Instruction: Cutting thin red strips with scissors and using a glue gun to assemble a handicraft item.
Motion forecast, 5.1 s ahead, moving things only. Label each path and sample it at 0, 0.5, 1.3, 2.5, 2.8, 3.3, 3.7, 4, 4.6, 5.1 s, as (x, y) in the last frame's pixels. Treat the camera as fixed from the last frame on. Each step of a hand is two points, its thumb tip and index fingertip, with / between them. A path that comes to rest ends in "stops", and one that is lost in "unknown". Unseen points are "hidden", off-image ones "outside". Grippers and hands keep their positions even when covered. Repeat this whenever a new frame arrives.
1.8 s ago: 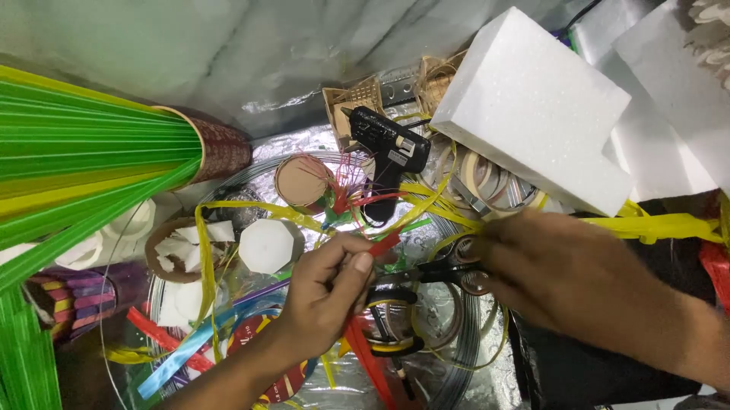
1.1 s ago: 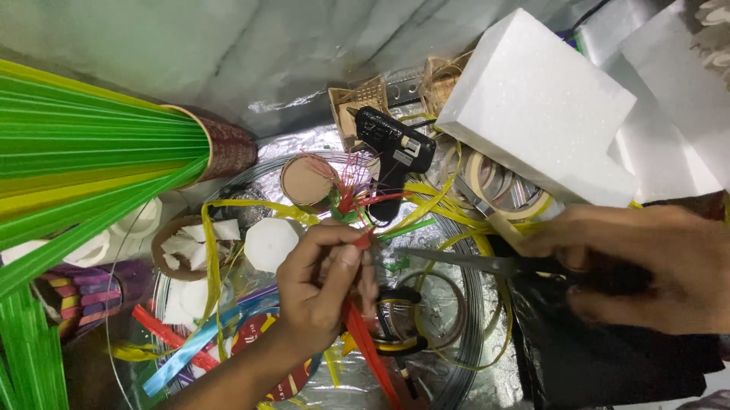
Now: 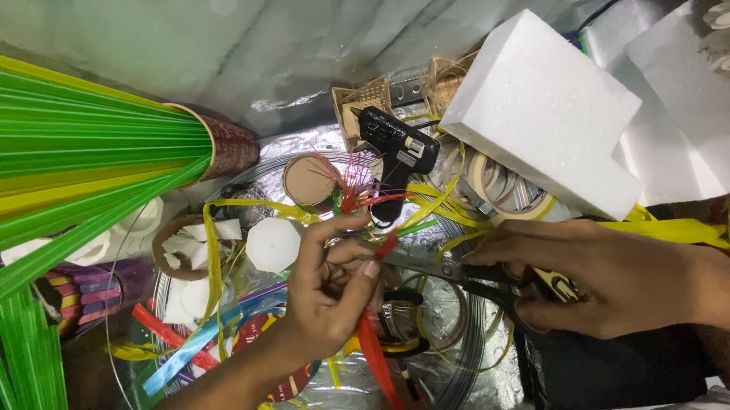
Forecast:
black-handled scissors: (459, 272) (439, 270) (434, 281) (421, 281) (450, 275) (504, 295) (479, 292) (440, 286) stops
long red strip: (370, 339) (368, 344) (376, 356) (381, 365) (375, 364) (392, 355) (400, 366) (411, 368) (472, 399) (465, 399)
small red strip craft piece: (387, 245) (393, 241) (406, 282) (416, 283) (402, 276) (370, 246) (385, 256) (410, 266) (413, 277) (400, 252)
left hand: (373, 265)/(365, 223) (386, 267)/(385, 232) (378, 271)/(398, 263) (393, 272)/(407, 266) (374, 265)/(396, 263) (365, 264)/(373, 239) (360, 265)/(367, 245) (382, 275)/(387, 257) (383, 270)/(394, 265) (378, 259)/(379, 248)
right hand: (517, 311)/(465, 261) (485, 311)/(453, 255) (486, 324)/(447, 266) (456, 323)/(430, 261) (487, 305)/(454, 254) (567, 333)/(512, 282) (521, 312)/(501, 301) outside/(421, 385) (514, 346)/(493, 300) (557, 314)/(540, 266)

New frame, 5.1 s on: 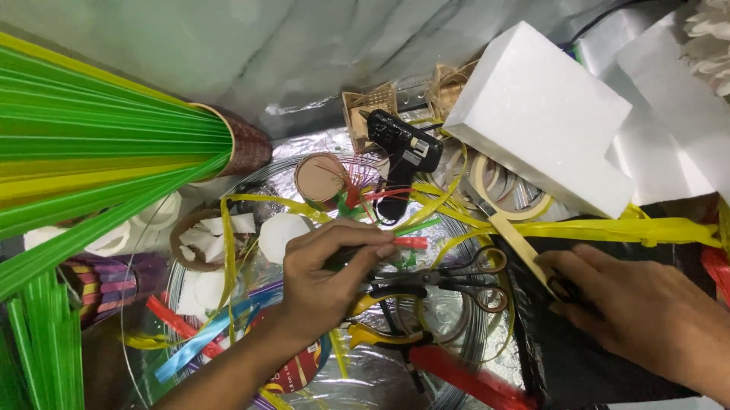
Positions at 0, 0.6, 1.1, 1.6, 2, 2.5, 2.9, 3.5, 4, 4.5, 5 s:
black-handled scissors: (440, 278) (429, 277) (480, 239) (451, 208) (441, 216) (438, 216) (431, 242) (430, 296) (434, 294) (438, 291) (444, 288)
small red strip craft piece: (408, 243) (391, 235) (377, 232) (396, 257) (402, 266) (403, 267) (395, 266) (408, 277) (418, 286) (435, 317) (432, 302)
left hand: (388, 249)/(389, 238) (367, 241)/(367, 232) (354, 235)/(357, 233) (398, 265)/(399, 247) (398, 265)/(402, 256) (405, 276)/(414, 257) (368, 265)/(378, 261) (389, 271)/(411, 260) (415, 286)/(414, 289) (421, 323)/(418, 322) (432, 330)/(432, 319)
right hand: (558, 310)/(541, 265) (466, 286)/(437, 277) (501, 315)/(532, 267) (419, 270)/(428, 233) (419, 280)/(427, 245) (418, 281)/(427, 259) (444, 301)/(435, 256) (506, 297)/(439, 287) (438, 294)/(428, 280) (451, 328)/(440, 316) (452, 325)/(438, 315)

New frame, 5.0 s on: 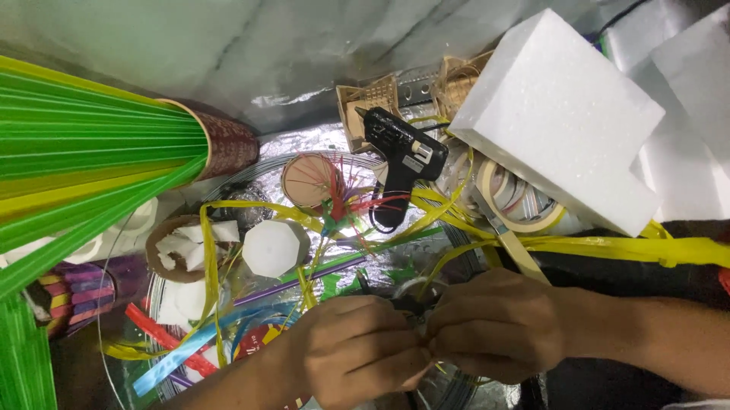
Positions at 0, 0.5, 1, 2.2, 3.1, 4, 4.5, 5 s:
black glue gun: (405, 150) (405, 150) (405, 150) (397, 154) (553, 170) (499, 316) (491, 315) (489, 310)
small red strip craft piece: (429, 336) (426, 320) (394, 301) (415, 313) (381, 278) (391, 275) (397, 284) (399, 279)
left hand: (428, 366)/(428, 353) (417, 354)/(421, 330) (414, 301)/(404, 296) (410, 315)/(402, 310) (375, 281)/(376, 275) (381, 279)/(381, 276) (388, 292)/(381, 285) (386, 291)/(381, 287)
right hand: (450, 360)/(435, 345) (441, 334)/(434, 322) (436, 313)/(430, 304) (400, 193)/(414, 151) (547, 222)/(593, 168) (486, 296)/(456, 282) (469, 292)/(462, 292) (471, 284)/(469, 288)

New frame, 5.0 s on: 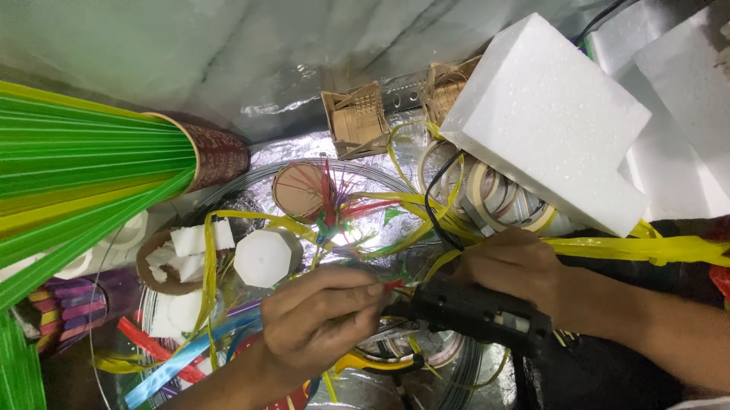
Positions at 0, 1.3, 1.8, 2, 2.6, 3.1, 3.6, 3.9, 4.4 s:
black glue gun: (481, 314) (485, 315) (481, 317) (482, 315) (473, 301) (486, 296) (481, 319) (473, 311) (474, 311)
left hand: (378, 298)/(373, 294) (371, 288)/(369, 270) (372, 288)/(370, 274) (375, 291)/(371, 276) (380, 294)/(371, 278) (377, 286)/(371, 276) (372, 282)/(370, 271) stops
right hand: (462, 290)/(461, 293) (468, 285)/(460, 291) (461, 291)/(455, 289) (463, 286)/(454, 287) (458, 284)/(456, 284) (463, 281)/(461, 278) (453, 288)/(449, 287) (451, 284)/(451, 290) (456, 286)/(461, 285)

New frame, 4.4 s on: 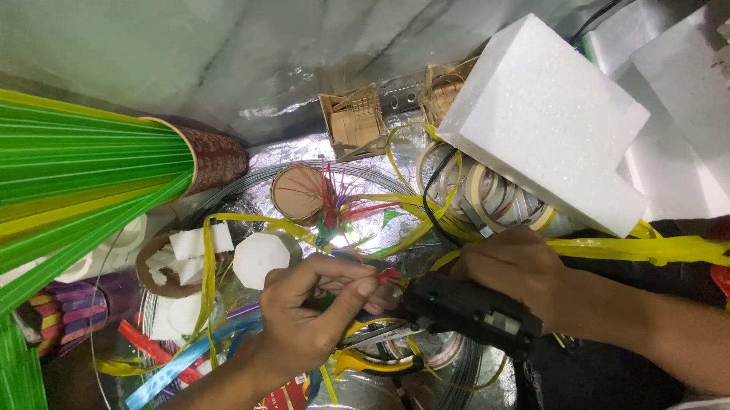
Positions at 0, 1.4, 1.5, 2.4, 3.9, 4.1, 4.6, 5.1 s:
black glue gun: (471, 312) (505, 257) (501, 229) (399, 165) (383, 156) (380, 156) (385, 163) (391, 164)
small red strip craft piece: (387, 276) (391, 289) (406, 308) (408, 313) (409, 312) (408, 311) (406, 310) (377, 279)
left hand: (369, 282)/(372, 274) (367, 289)/(372, 290) (376, 301)/(383, 308) (397, 315)/(385, 307) (390, 309)/(384, 305) (389, 308)/(385, 308) (393, 313)/(384, 307) (356, 280)/(356, 278)
right hand: (454, 287)/(460, 286) (462, 259)/(466, 246) (472, 249)/(452, 220) (391, 196)/(403, 143) (397, 165)/(406, 168) (384, 157)/(402, 150) (377, 187)/(399, 138) (389, 289)/(376, 262)

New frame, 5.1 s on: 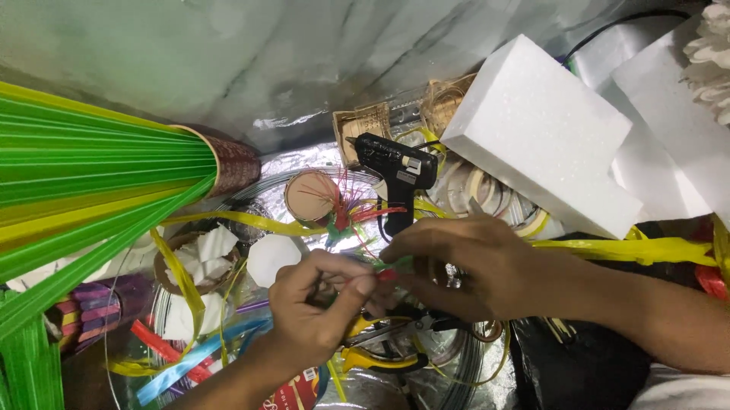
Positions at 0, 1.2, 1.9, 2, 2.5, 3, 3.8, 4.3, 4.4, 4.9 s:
small red strip craft piece: (386, 276) (394, 268) (387, 270) (390, 274) (399, 271) stops
left hand: (366, 277)/(366, 274) (381, 282)/(377, 269) (373, 281)/(373, 274) (374, 284)/(376, 279) (382, 285)/(382, 276) stops
right hand: (398, 283)/(388, 256) (400, 275)/(394, 262) (422, 245)/(444, 258) (417, 286)/(434, 265) (424, 264)/(403, 205) (432, 283)/(390, 223) (434, 285)/(389, 207) (439, 278)/(403, 231) (430, 275)/(411, 197) (415, 278)/(401, 205)

